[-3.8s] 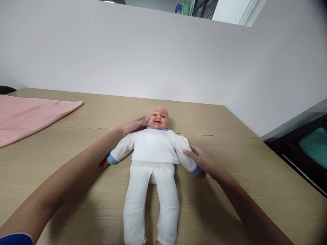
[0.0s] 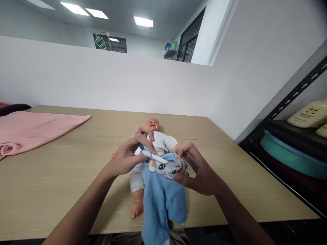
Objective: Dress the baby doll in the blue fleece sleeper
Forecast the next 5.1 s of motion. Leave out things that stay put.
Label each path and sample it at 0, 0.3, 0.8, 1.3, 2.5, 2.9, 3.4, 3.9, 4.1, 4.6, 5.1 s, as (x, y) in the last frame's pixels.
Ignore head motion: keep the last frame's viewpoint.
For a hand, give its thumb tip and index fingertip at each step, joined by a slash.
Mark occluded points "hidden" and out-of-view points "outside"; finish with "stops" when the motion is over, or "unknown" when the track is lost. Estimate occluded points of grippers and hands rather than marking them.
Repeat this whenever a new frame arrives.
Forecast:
blue fleece sleeper: (161, 191) (160, 190) (161, 197) (161, 184) (151, 208) (149, 204) (141, 213) (140, 219) (139, 218) (145, 199) (145, 185)
left hand: (154, 156)/(154, 155) (150, 152)/(148, 147) (143, 152)/(145, 151) (154, 143)/(154, 144) (135, 200)/(149, 195) (126, 204)/(145, 202) (136, 206)/(141, 203) (131, 212)/(132, 212) (130, 212)/(135, 197) (128, 187)/(131, 184) (126, 184)/(135, 167)
right hand: (172, 178)/(178, 161) (169, 190)/(165, 164) (170, 196)/(169, 157) (164, 171)/(170, 156) outside/(135, 203) (152, 201)/(142, 197) (144, 207)/(137, 195) (147, 216)/(140, 190) (147, 215)/(139, 182) (144, 197)/(137, 181) (144, 185)/(141, 165)

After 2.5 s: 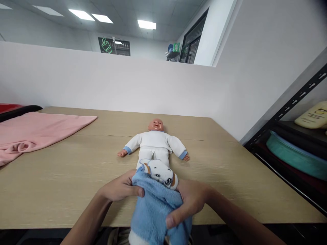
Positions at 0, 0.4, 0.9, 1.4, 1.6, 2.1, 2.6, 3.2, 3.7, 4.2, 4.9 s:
blue fleece sleeper: (158, 203) (155, 199) (148, 208) (146, 215) (145, 214) (151, 196) (151, 182) (156, 183) (157, 182) (159, 181) (160, 183)
left hand: (143, 195)/(155, 191) (135, 198)/(151, 198) (143, 202)/(147, 200) (138, 208)/(138, 209) (136, 208)/(141, 194) (135, 184)/(137, 181) (132, 181)/(140, 165) (150, 166)/(153, 156) (155, 172)/(164, 165) (162, 163)/(166, 167) (160, 175)/(163, 178)
right hand: (171, 242)/(143, 197) (159, 196)/(148, 193) (150, 203)/(143, 192) (153, 212)/(145, 187) (153, 212)/(145, 180) (150, 194)/(143, 178) (150, 182)/(147, 163) (164, 167)/(161, 164) (167, 181)/(173, 180) (168, 196)/(167, 189) (175, 187)/(164, 184)

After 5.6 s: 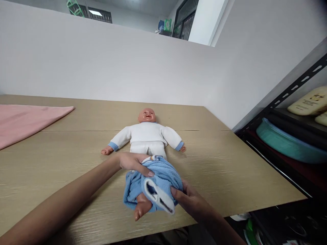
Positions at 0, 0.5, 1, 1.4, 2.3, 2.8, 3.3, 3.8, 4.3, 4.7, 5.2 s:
blue fleece sleeper: (156, 181) (159, 189) (161, 194) (164, 194) (155, 183) (157, 176) (157, 172) (151, 160) (149, 167) (155, 167) (148, 158)
left hand: (153, 180)/(158, 180) (162, 180)/(166, 175) (158, 189)/(159, 178) (162, 187)/(166, 173) (171, 173)/(165, 168) (147, 179)/(146, 171) (148, 166)/(144, 166) (138, 142)/(137, 143) (136, 164)/(139, 155) (140, 153)/(144, 153) (136, 136)/(136, 140)
right hand: (170, 191)/(157, 185) (173, 183)/(171, 174) (174, 196)/(169, 190) (172, 202)/(171, 182) (178, 179)/(172, 169) (167, 152)/(167, 154) (163, 154)/(161, 152) (159, 140)/(159, 141) (160, 151)/(160, 152) (166, 149)/(163, 149) (164, 135)/(165, 139)

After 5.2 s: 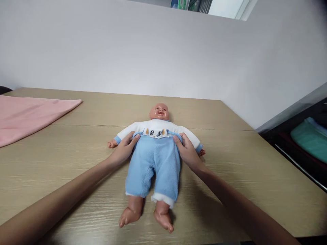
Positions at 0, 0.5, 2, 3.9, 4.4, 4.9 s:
left hand: (141, 135)/(142, 139) (141, 131)/(140, 134) (135, 130)/(135, 134) (129, 123)/(128, 126) (135, 122)/(134, 123) (138, 126)/(139, 129)
right hand: (174, 135)/(174, 140) (174, 137)/(175, 141) (179, 140)/(179, 140) (133, 128)/(136, 128) (137, 126)/(140, 125) (142, 124)/(144, 123)

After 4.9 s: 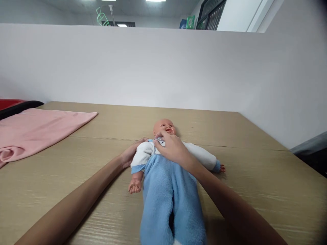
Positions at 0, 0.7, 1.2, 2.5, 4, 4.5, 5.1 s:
blue fleece sleeper: (170, 189) (177, 189) (178, 188) (180, 191) (175, 191) (169, 186) (170, 187)
left hand: (149, 142)/(150, 145) (154, 145)/(154, 145) (152, 154)/(151, 150) (211, 164)/(205, 161) (184, 141)/(189, 138) (177, 137)/(177, 139) (185, 144)/(181, 141)
right hand: (154, 141)/(155, 140) (154, 143)/(163, 148) (164, 147)/(171, 153) (197, 161)/(200, 152) unknown

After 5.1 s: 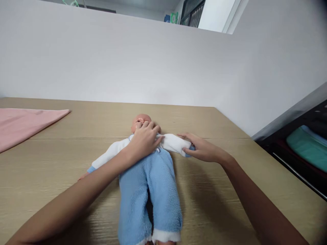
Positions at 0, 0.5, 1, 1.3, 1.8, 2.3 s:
left hand: (164, 137)/(160, 135) (177, 185)/(171, 177) (159, 156)/(160, 151) (154, 157)/(157, 150) (153, 158)/(157, 150) (170, 151)/(169, 141)
right hand: (183, 149)/(176, 137) (183, 151)/(181, 143) (171, 161)/(169, 159) (171, 154)/(174, 156) (167, 158)/(173, 152) (185, 152)/(185, 155)

